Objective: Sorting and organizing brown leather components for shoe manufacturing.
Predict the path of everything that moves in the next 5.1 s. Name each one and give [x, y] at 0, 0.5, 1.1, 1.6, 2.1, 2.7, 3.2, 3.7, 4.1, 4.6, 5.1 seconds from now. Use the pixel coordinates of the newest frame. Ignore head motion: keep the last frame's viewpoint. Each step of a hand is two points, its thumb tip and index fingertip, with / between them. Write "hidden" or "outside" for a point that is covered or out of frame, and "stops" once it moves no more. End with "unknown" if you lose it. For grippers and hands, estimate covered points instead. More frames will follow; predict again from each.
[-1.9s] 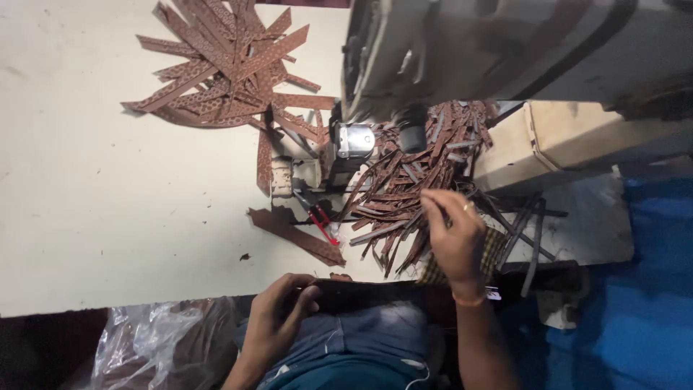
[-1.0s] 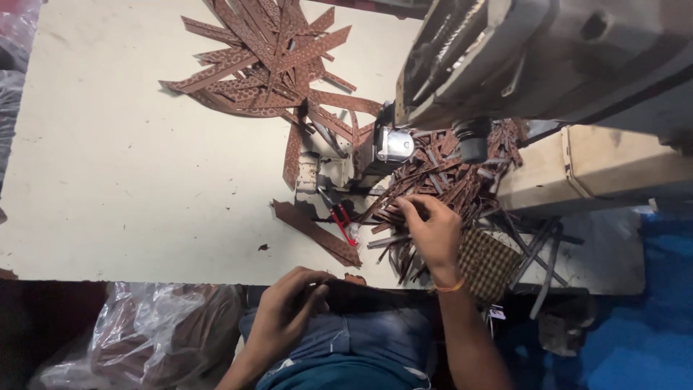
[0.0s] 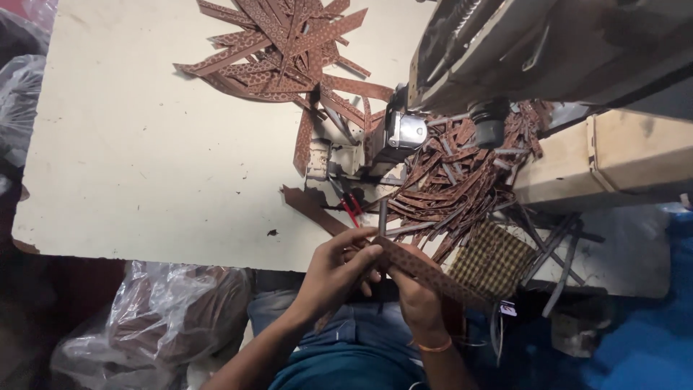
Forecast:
wide brown leather strip: [428, 271] [413, 248] [409, 282] [410, 287] [406, 289] [402, 290] [414, 302] [414, 260] [419, 216] [414, 171] [409, 168]
thin brown leather strip: [382, 222] [377, 256] [396, 250] [399, 254] [396, 257] [391, 257] [392, 259] [406, 217] [409, 164] [387, 155] [382, 149]
left hand: [373, 252]/[377, 231] [372, 237]/[377, 229] [387, 286]/[389, 265] [387, 290]/[390, 274] [383, 290]/[390, 273] [379, 288]/[379, 275] [383, 293]/[373, 281] [390, 251]/[378, 236] [399, 199]/[381, 177] [389, 171]/[380, 155] [385, 166]/[375, 155]
right hand: [388, 260]/[381, 246] [388, 291]/[381, 282] [397, 273]/[396, 261] [397, 268]/[404, 251] [394, 272]/[401, 253] [391, 270]/[394, 257] [396, 254]/[398, 243] [391, 277]/[405, 240] [402, 231]/[414, 192] [397, 187]/[406, 156] [390, 189]/[399, 153]

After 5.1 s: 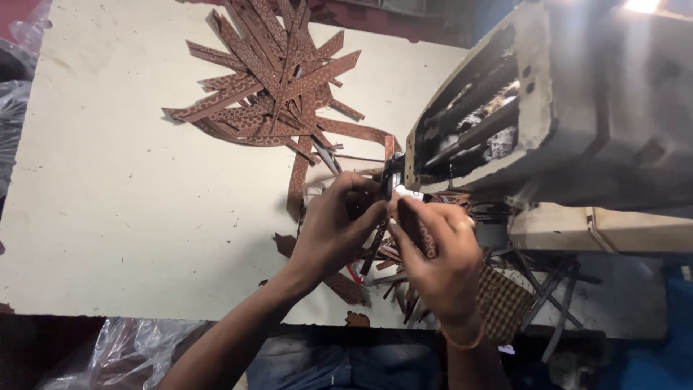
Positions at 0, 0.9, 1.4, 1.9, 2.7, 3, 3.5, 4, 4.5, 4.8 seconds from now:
wide brown leather strip: [420, 233] [394, 209] [357, 264] [379, 279] [380, 309] stops
thin brown leather strip: [388, 200] [386, 191] [421, 234] stops
red thread snips: [353, 270] [353, 270] [353, 270] [353, 270] [329, 262] [329, 260] [386, 239] [359, 217] [360, 213] [345, 233]
stitched brown leather strap: [367, 156] [367, 156] [367, 156] [367, 156] [342, 146] [337, 159] [334, 166] [328, 168] [306, 188] [296, 187]
left hand: [385, 206]/[375, 193] [386, 202]/[376, 187] [375, 202]/[382, 174] [381, 201]/[387, 173] [360, 182]/[347, 139] [368, 170]/[347, 146] [355, 187]/[356, 171] [344, 186]/[343, 171] [313, 202]/[312, 192] [308, 201]/[305, 190]
right hand: [390, 231]/[400, 197] [407, 219]/[404, 204] [432, 234]/[435, 219] [406, 285]/[405, 274] [341, 249]/[345, 235] [339, 246]/[337, 239] [387, 229]/[388, 215] [372, 197]/[352, 213] [363, 188]/[347, 205] [365, 192]/[349, 205]

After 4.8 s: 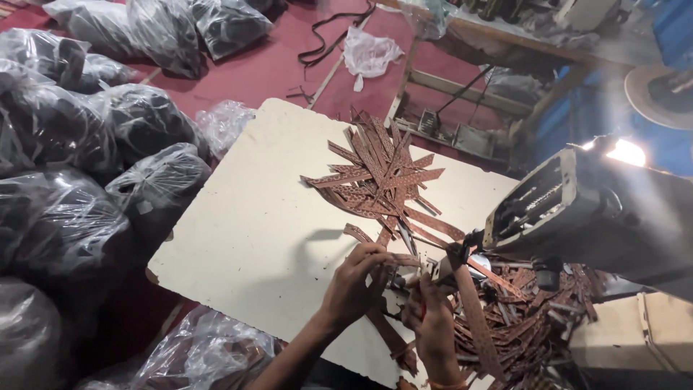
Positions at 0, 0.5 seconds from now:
stitched brown leather strap: [384, 255] [383, 166]
left hand: [389, 268]/[389, 259] [395, 213]/[389, 187]
right hand: [429, 280]/[413, 289] [417, 313]/[421, 304]

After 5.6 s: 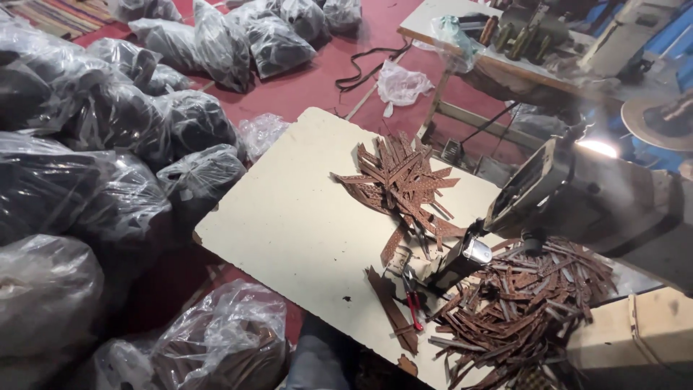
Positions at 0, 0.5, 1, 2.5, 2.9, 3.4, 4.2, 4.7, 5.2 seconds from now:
clear plastic bag of leather pieces: [222, 338] [222, 338] [210, 324] [201, 340] [206, 338] [199, 339] [215, 342] [216, 348] [222, 349]
stack of V-shaped leather pieces: hidden hidden hidden [186, 347] [197, 347] [204, 351] [222, 351] [230, 354] [234, 353]

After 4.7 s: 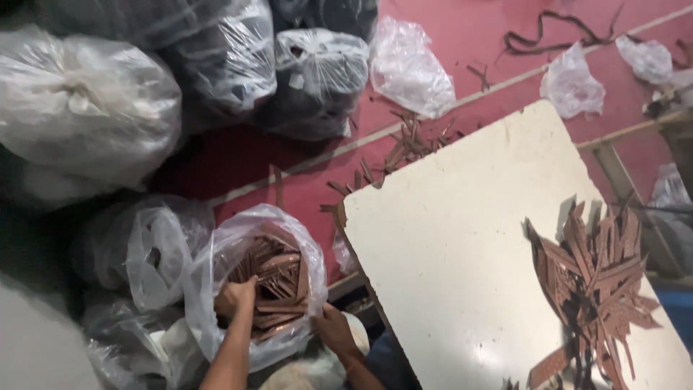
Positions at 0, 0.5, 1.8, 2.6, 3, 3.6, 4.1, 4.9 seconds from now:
clear plastic bag of leather pieces: [258, 287] [264, 292] outside stops
stack of V-shaped leather pieces: [251, 276] [254, 275] [373, 379] [544, 308] [528, 299] [562, 317] [543, 304] [548, 313]
right hand: [313, 316]/[309, 309] [321, 318]/[316, 309] outside/[395, 363] [557, 351]/[549, 321] [551, 332]/[551, 310] [537, 320]/[561, 287] [626, 290]/[616, 294] [550, 325]/[560, 308]

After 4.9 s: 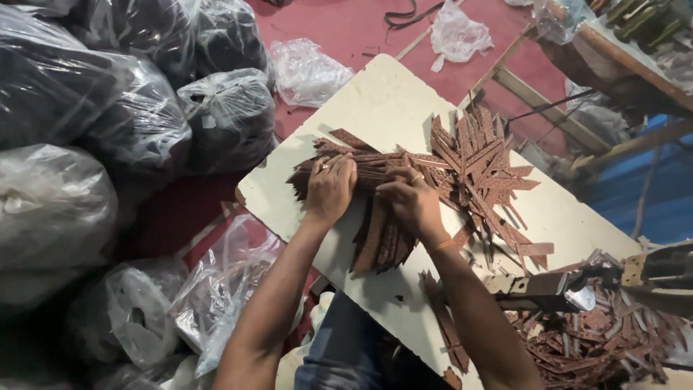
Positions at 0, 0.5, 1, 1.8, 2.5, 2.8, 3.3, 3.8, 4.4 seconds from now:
right hand: [381, 197]/[378, 182] [439, 173]/[428, 177] [361, 262]/[350, 262] [384, 173]/[394, 170] [525, 127]/[513, 138] [418, 152]/[417, 148] [367, 169]/[367, 168] [518, 123]/[513, 124] [412, 182]/[413, 179]

